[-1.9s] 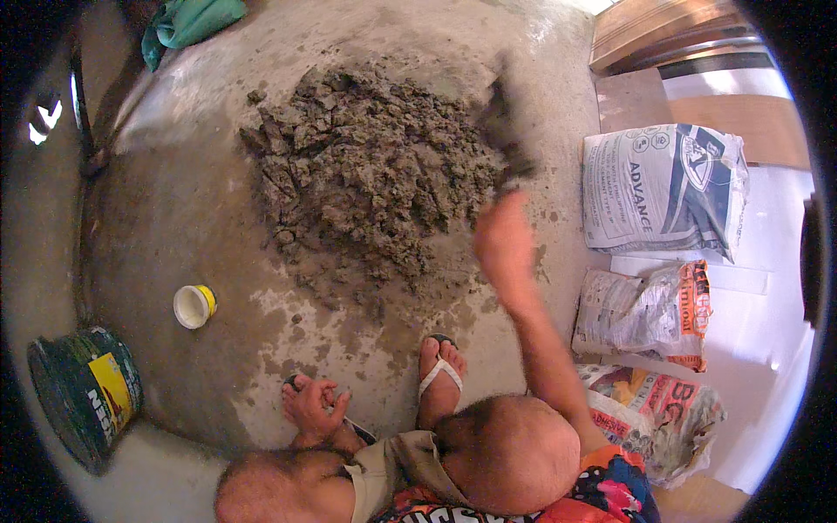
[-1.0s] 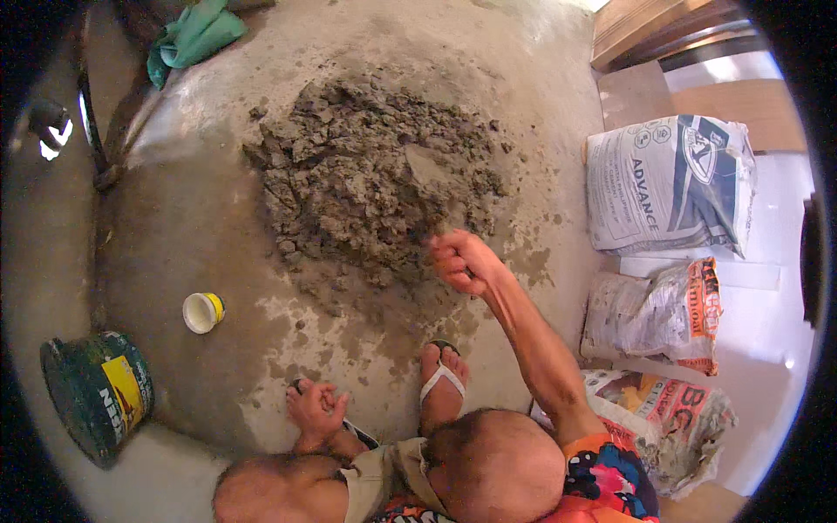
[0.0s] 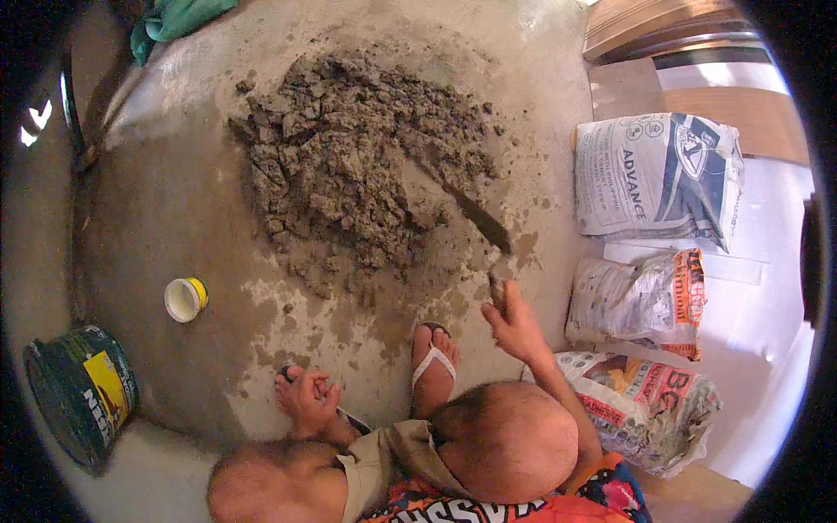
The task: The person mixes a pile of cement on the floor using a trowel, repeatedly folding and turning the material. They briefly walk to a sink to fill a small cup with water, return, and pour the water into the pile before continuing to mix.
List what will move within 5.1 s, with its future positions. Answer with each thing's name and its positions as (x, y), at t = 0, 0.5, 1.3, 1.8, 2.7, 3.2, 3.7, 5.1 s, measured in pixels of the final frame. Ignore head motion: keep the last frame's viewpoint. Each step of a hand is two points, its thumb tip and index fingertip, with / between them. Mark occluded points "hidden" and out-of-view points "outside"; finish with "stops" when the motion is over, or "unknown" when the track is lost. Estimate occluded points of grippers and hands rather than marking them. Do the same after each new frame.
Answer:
metal masonry trowel: (480, 222) (403, 176) (449, 207) (436, 185) (438, 208) (475, 206) (469, 125) (469, 161)
right hand: (489, 304)/(499, 298) (406, 223)/(418, 230) (460, 279)/(465, 266) (431, 246)/(438, 248) (452, 287)/(459, 269) (494, 250)/(503, 256) (481, 189)/(491, 189) (474, 230)/(485, 250)

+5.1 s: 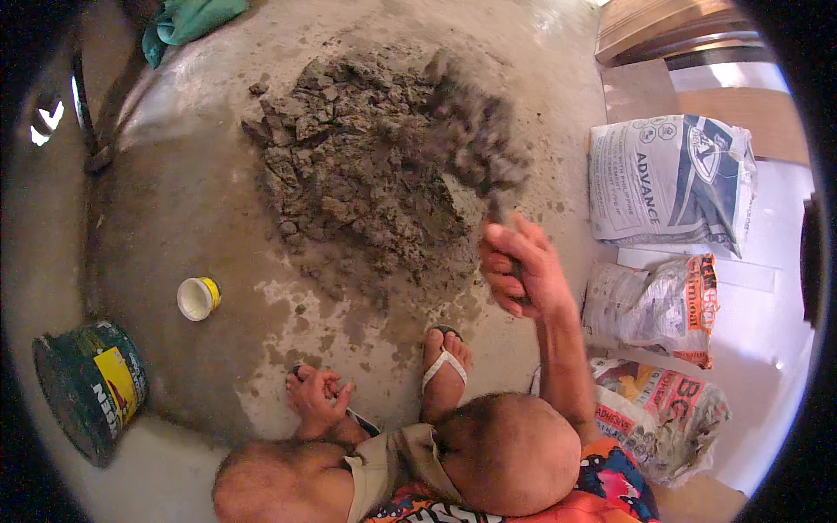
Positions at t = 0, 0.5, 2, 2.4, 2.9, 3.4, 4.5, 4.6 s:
metal masonry trowel: (487, 160) (486, 222) (525, 245) (396, 230) (430, 212) (468, 180) (496, 129) (508, 103)
right hand: (491, 229)/(502, 249) (485, 307)/(494, 295) (502, 315)/(510, 311) (397, 271)/(405, 283) (451, 251)/(467, 268) (478, 243)/(484, 237) (480, 213)/(493, 219) (494, 195)/(507, 194)

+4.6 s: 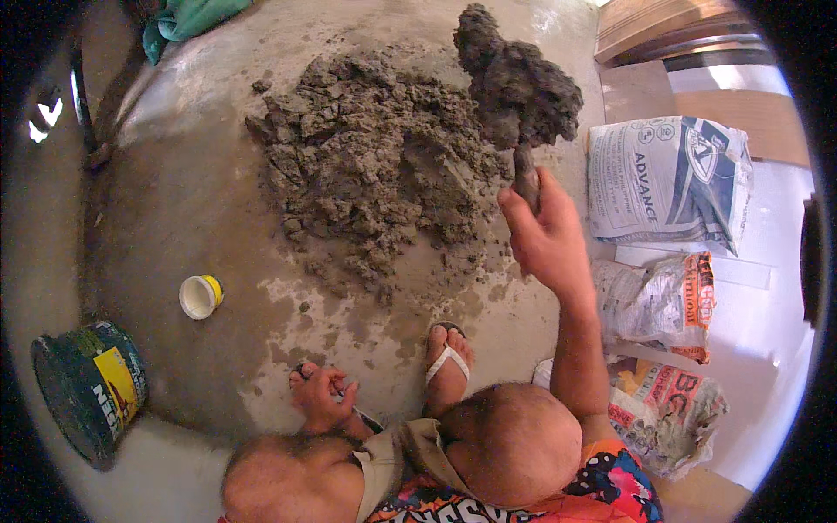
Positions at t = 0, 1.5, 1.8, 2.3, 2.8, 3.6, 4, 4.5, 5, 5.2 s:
metal masonry trowel: (522, 109) (519, 139) (467, 227) (458, 185) (555, 103) (476, 294) (358, 222) (474, 160) (482, 231) (515, 220)
right hand: (506, 197)/(518, 197) (495, 229)/(512, 215) (468, 312)/(477, 300) (470, 228)/(479, 238) (534, 199)/(541, 194) (497, 351)/(498, 357) (371, 260)/(383, 271) (484, 244)/(495, 255) (494, 292)/(502, 284) (501, 306)/(510, 294)

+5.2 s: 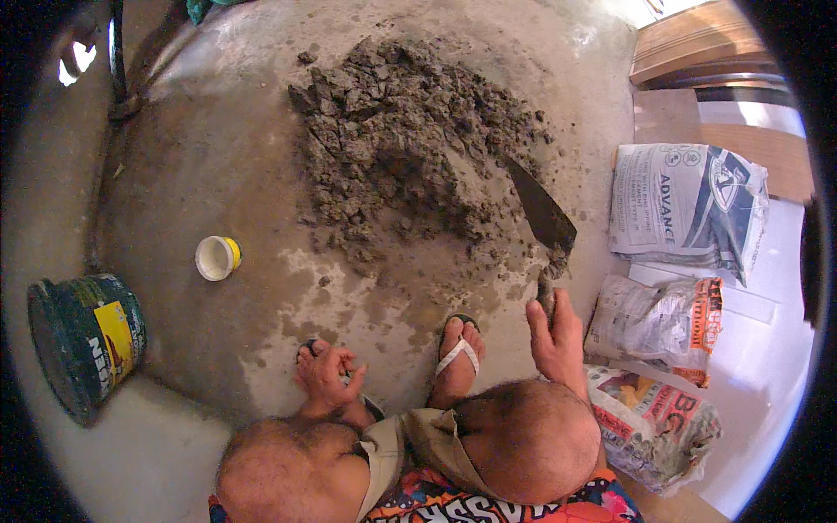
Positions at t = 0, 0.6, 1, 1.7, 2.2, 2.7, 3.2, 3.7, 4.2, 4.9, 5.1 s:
metal masonry trowel: (547, 220) (444, 214) (427, 213) (412, 183) (399, 231) (392, 212) (407, 234) (405, 256) (414, 282) (408, 325) (370, 309)
left hand: (361, 367)/(350, 356) (373, 362)/(364, 350) (363, 365)/(355, 355) (368, 367)/(358, 355) (369, 367)/(359, 356) (372, 365)/(361, 352) (370, 361)/(359, 350) (372, 366)/(362, 355) (371, 364)/(361, 355) (375, 376)/(362, 372) (376, 377)/(362, 377)
right hand: (525, 302)/(533, 291) (455, 266)/(464, 262) (434, 267)/(449, 266) (424, 258)/(441, 258) (408, 270)/(424, 271) (406, 254)/(424, 256) (420, 286)/(434, 286) (424, 302)/(438, 300) (433, 327)/(448, 319) (453, 355)/(460, 335) (410, 336)/(432, 334)

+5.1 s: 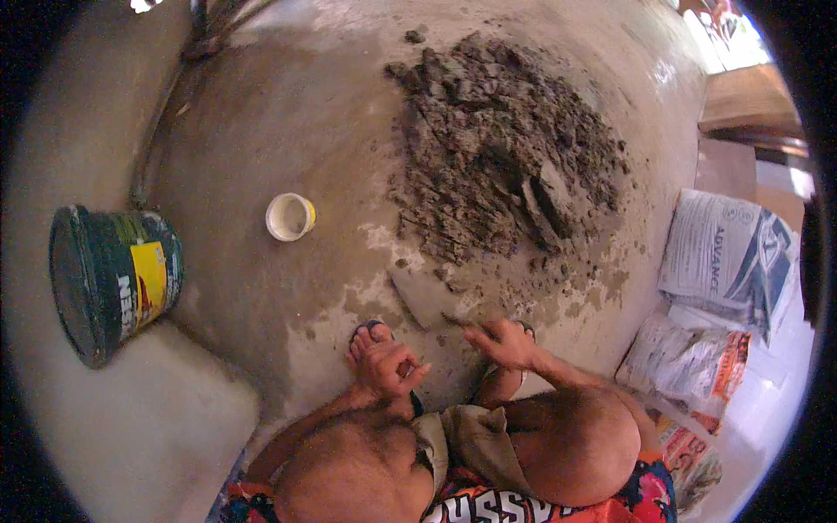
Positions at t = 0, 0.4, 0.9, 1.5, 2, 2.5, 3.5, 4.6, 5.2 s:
metal masonry trowel: (429, 301) (494, 244) (542, 227) (498, 217) (606, 149) (569, 217) (585, 150) (631, 213) (582, 160)
left hand: (425, 369)/(409, 368) (420, 362)/(406, 361) (419, 357)/(406, 357) (419, 362)/(405, 362) (411, 364)/(399, 363) (411, 364)/(400, 361) (396, 339)/(384, 343) (431, 325)/(419, 326) (433, 320)/(418, 324)
right hand: (467, 334)/(484, 335) (515, 263)/(504, 292) (566, 276)/(552, 307) (510, 244)/(513, 271) (592, 225)/(601, 218) (561, 281)/(576, 271) (599, 175)/(609, 185) (640, 272)/(643, 263) (591, 219)/(594, 218)

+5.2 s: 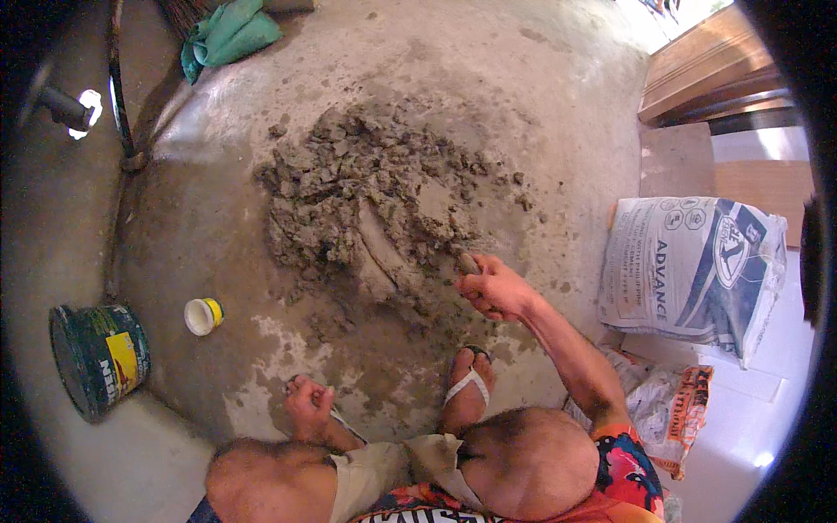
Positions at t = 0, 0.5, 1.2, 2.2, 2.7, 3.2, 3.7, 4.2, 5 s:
metal masonry trowel: (442, 222) (502, 135) (575, 214) (484, 150) (534, 254) (398, 245) (449, 230) (423, 245) (454, 242)
right hand: (460, 285)/(466, 282) (517, 245)/(530, 220) (584, 258)/(589, 269) (493, 245)/(502, 222) (543, 332)/(548, 328) (429, 280)/(451, 300) (480, 296)/(482, 280) (455, 290)/(460, 295) (486, 321)/(489, 303)

